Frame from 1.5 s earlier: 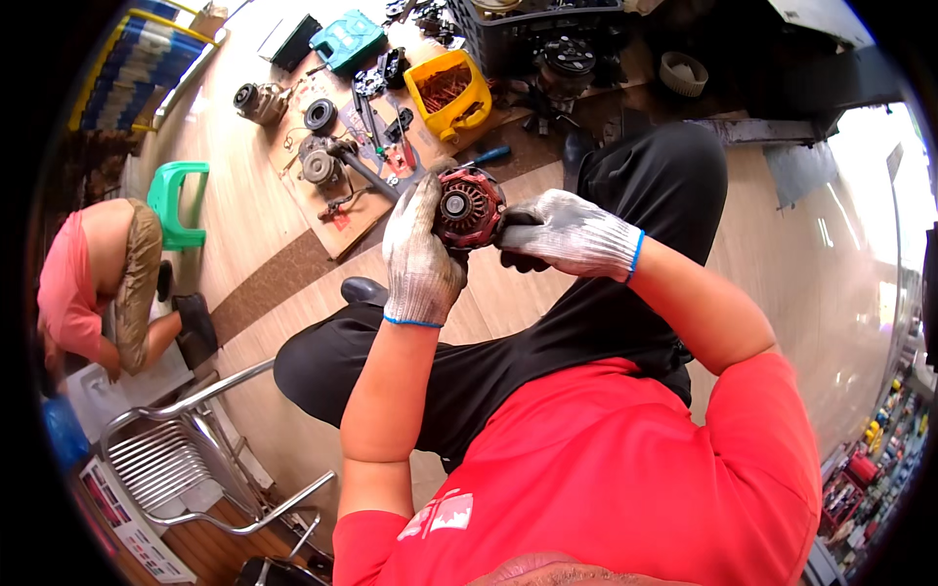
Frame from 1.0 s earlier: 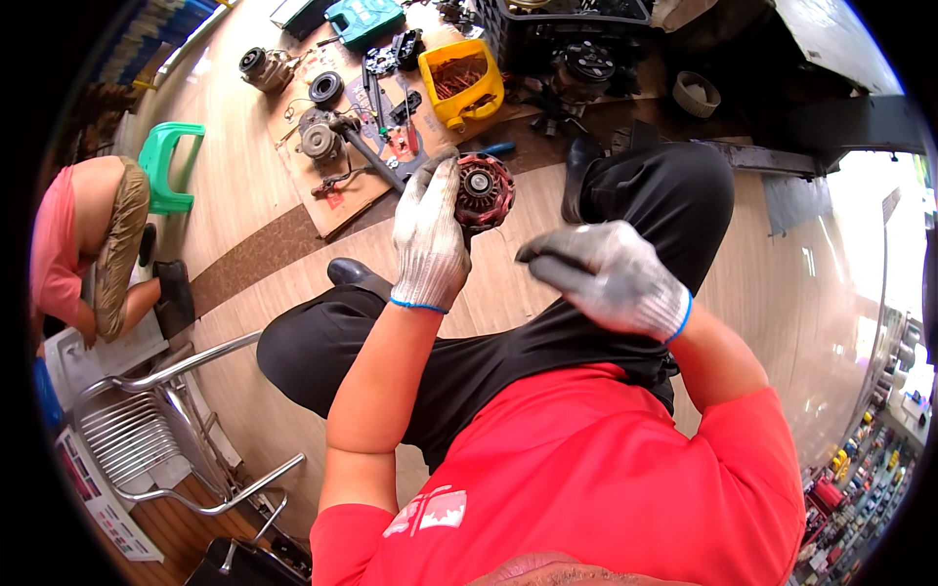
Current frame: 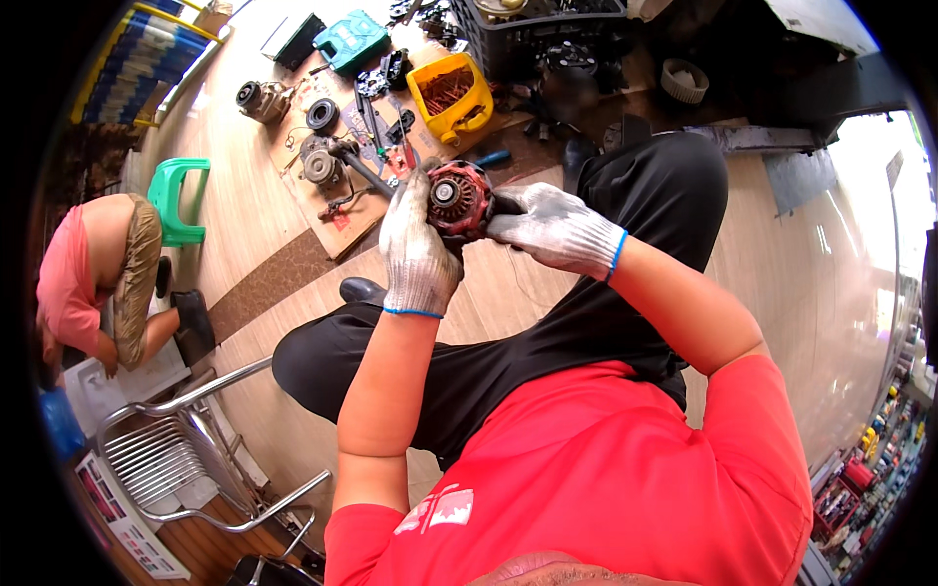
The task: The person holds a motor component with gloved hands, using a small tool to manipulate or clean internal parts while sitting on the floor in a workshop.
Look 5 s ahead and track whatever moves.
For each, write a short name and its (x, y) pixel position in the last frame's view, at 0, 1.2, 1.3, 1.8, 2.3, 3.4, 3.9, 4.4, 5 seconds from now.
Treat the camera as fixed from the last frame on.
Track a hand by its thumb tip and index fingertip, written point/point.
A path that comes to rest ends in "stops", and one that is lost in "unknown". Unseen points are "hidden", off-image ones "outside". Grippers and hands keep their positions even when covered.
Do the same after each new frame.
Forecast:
red motor with copper windings: (459, 202) (464, 199) (467, 200) (479, 208) (484, 199) (493, 173) (496, 187) (502, 188) (476, 194)
left hand: (411, 175)/(428, 162) (425, 168)/(449, 165) (422, 167)/(445, 161) (435, 177)/(459, 170) (448, 175)/(462, 167) (458, 157)/(464, 143) (470, 156)/(485, 157) (460, 164)/(479, 161) (439, 166)/(460, 164)
right hand: (489, 228)/(492, 220) (768, 321)/(770, 302) (790, 255)/(792, 230) (528, 236)/(514, 232) (544, 242)/(537, 233) (503, 209)/(493, 216) (537, 191)/(533, 193) (547, 224)/(537, 225) (704, 334)/(701, 329)

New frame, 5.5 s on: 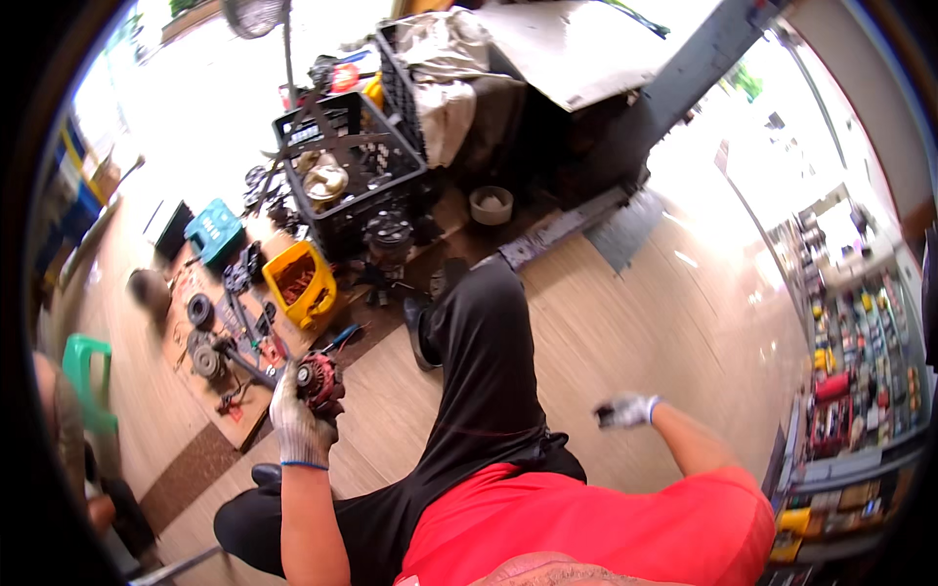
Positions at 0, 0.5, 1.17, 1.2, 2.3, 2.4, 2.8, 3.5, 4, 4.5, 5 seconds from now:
red motor with copper windings: (318, 382) (319, 387) (328, 388) (329, 389) (335, 374) (330, 370) (315, 365) (325, 376) (303, 372) (300, 369) (280, 376)
thin copper wire strand: hidden hidden hidden hidden (364, 416) (368, 419) hidden hidden (352, 406) (459, 393) (487, 407)
left hand: (297, 352)/(319, 352) (291, 357)/(308, 358) (297, 362)/(312, 357) (298, 362)/(313, 356) (304, 360)/(311, 351) (298, 359)/(305, 350) (285, 364)/(288, 350) (287, 363)/(295, 352) (265, 358)/(286, 352) (264, 355)/(279, 348) (257, 361)/(269, 348)
right hand: (606, 427)/(602, 415) (485, 396)/(455, 357) (361, 398)/(356, 403) (363, 395)/(358, 399) (390, 435)/(386, 428) (394, 448)/(390, 439) (428, 457)/(420, 419) (354, 393)/(350, 401) (385, 424)/(376, 419) (565, 420)/(561, 415) (666, 406)/(667, 403)

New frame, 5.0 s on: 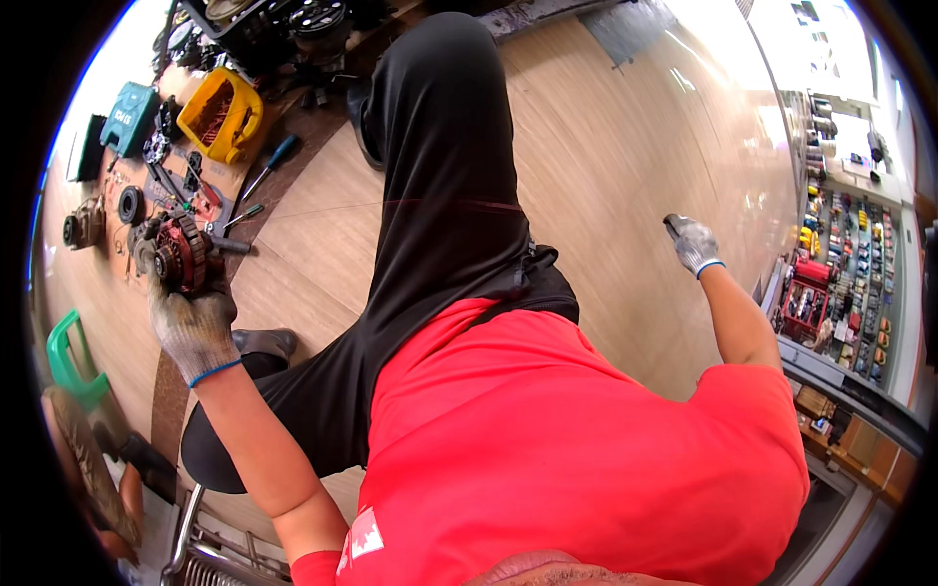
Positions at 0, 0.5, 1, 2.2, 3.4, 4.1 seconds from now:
red motor with copper windings: (182, 252) (174, 254) (175, 263) (234, 237) (216, 231) (214, 235)
thin copper wire strand: (454, 205) (443, 233) (453, 261) hidden hidden hidden
left hand: (152, 250)/(162, 225) (148, 253)/(160, 229) (143, 260)/(163, 234) (194, 231)/(206, 210) (174, 240)/(183, 220) (172, 239)/(195, 210)
right hand: (669, 224)/(670, 221) (664, 268)/(665, 268) (719, 299)/(717, 288) (281, 211)/(277, 209) (327, 277)/(326, 261) (411, 278)/(398, 247)

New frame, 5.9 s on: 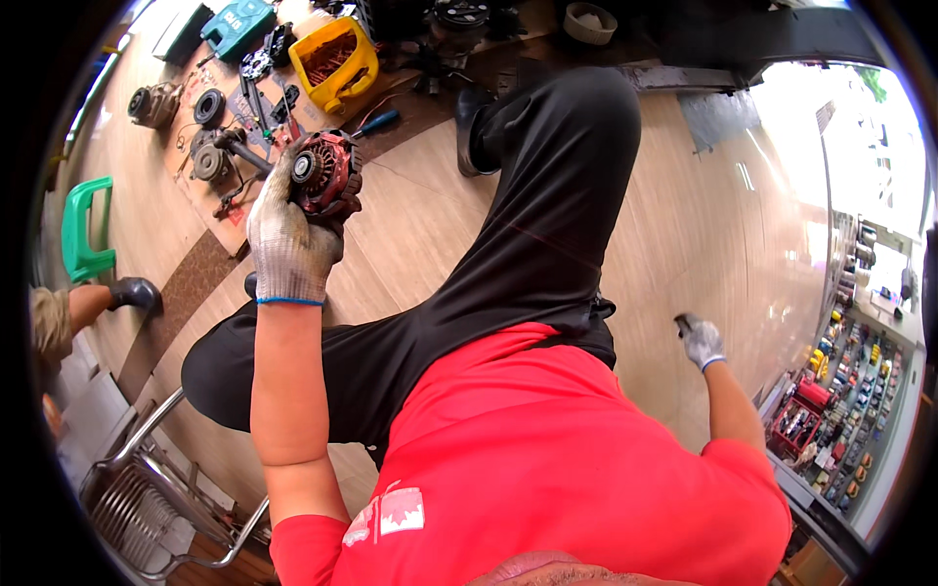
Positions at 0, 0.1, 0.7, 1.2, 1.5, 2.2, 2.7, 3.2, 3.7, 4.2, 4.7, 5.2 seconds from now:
red motor with copper windings: (324, 176) (324, 177) (352, 178) (365, 183) (356, 167) (332, 169) (330, 164) (310, 153) (313, 161) (321, 170) (329, 176) (352, 168)
thin copper wire strand: (535, 237) (529, 238) (477, 275) hidden hidden hidden (441, 142) (462, 174) (489, 214) (520, 263) (515, 241) (512, 228)
left hand: (283, 149)/(309, 144) (285, 150)/(311, 143) (307, 147)/(330, 139) (320, 155)/(340, 140) (313, 150)/(330, 140) (283, 150)/(309, 140) (282, 140)/(309, 137) (262, 150)/(272, 141) (268, 155)/(282, 138) (273, 162)/(288, 142) (286, 160)/(304, 140) (302, 147)/(324, 140)
right hand: (682, 307)/(680, 304) (674, 327)/(673, 326) (491, 183)/(486, 129) (407, 180)/(408, 176) (407, 248)/(406, 228) (448, 164)/(457, 149) (519, 110)/(516, 89) (631, 320)/(624, 320) (655, 343)/(645, 327) (557, 155)/(512, 121) (378, 195)/(365, 207) (576, 288)/(564, 279)

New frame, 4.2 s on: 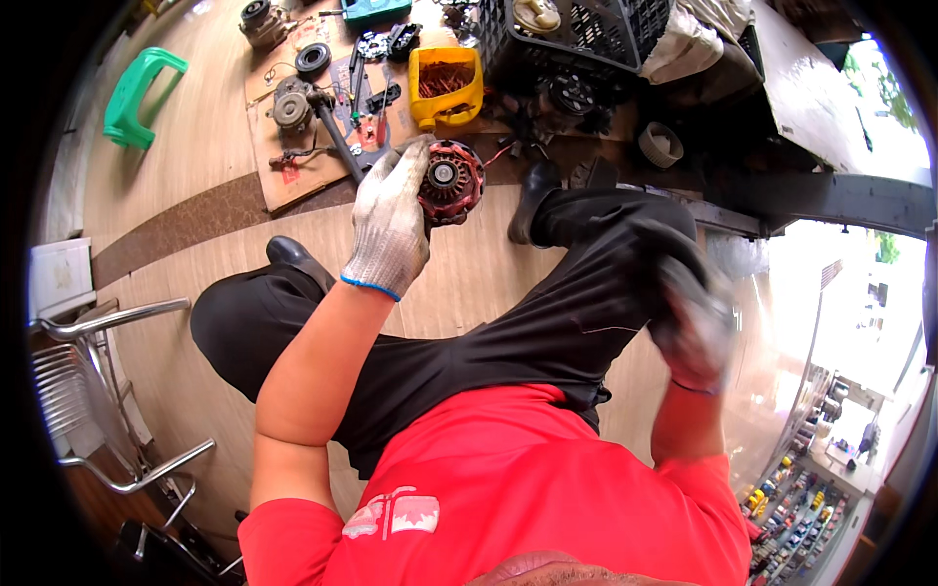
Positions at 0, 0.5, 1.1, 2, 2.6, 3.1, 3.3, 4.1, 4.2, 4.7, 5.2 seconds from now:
red motor with copper windings: (450, 182) (461, 191) (469, 193) (457, 181) (453, 188) (405, 205) (409, 212) (409, 206) stops
thin copper wire strand: (601, 330) (578, 313) (562, 302) (533, 320) (512, 297) (449, 233) (450, 239) (455, 257) (455, 259) (462, 263) (458, 253)
left hand: (417, 150)/(429, 140) (437, 157)/(449, 148) (439, 152)/(455, 157) (424, 149)/(442, 150) (424, 153)/(436, 151) (375, 184)/(389, 178) (377, 191)/(391, 185) (380, 185)/(393, 182) (379, 186)/(392, 182) (378, 188)/(391, 182) (370, 184)/(394, 180)
right hand: (659, 263)/(635, 226) (492, 229)/(470, 233) (596, 369)/(589, 358) (670, 488)/(671, 492) (646, 119)/(655, 85) (473, 142)/(501, 143) (471, 229)/(494, 217) (476, 246)/(493, 236) (475, 248)/(491, 238) (464, 235)/(482, 219) (441, 221)/(448, 219)

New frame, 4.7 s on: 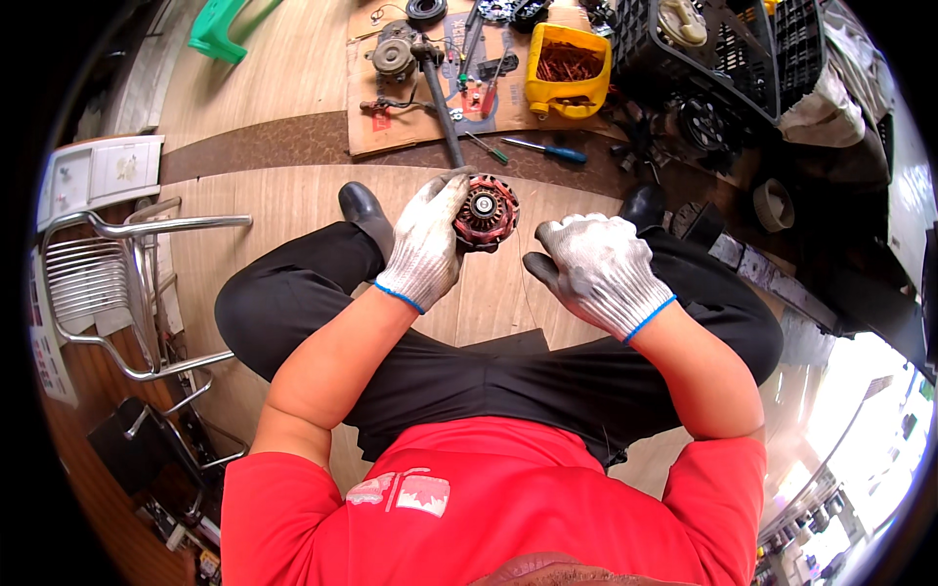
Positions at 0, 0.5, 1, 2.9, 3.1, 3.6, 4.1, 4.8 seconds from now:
red motor with copper windings: (485, 211) (482, 209) (483, 212) (465, 190) (466, 192) (473, 194) (481, 205) (518, 218)
thin copper wire strand: (526, 293) (525, 282) hidden (523, 236) (514, 243) hidden hidden (610, 351)
left hand: (456, 181)/(473, 176) (447, 176)/(476, 176) (450, 175)/(483, 184) (430, 158)/(468, 163) (430, 156)/(470, 164) (435, 160)/(464, 162) (456, 183)/(466, 165) (489, 174)/(513, 173)
right hand: (537, 263)/(563, 250) (516, 244)/(526, 237) (527, 228)/(528, 226) (564, 267)/(571, 254) (551, 280)/(556, 273) (530, 282)/(513, 233) (505, 249)/(498, 256) (624, 424)/(616, 414)

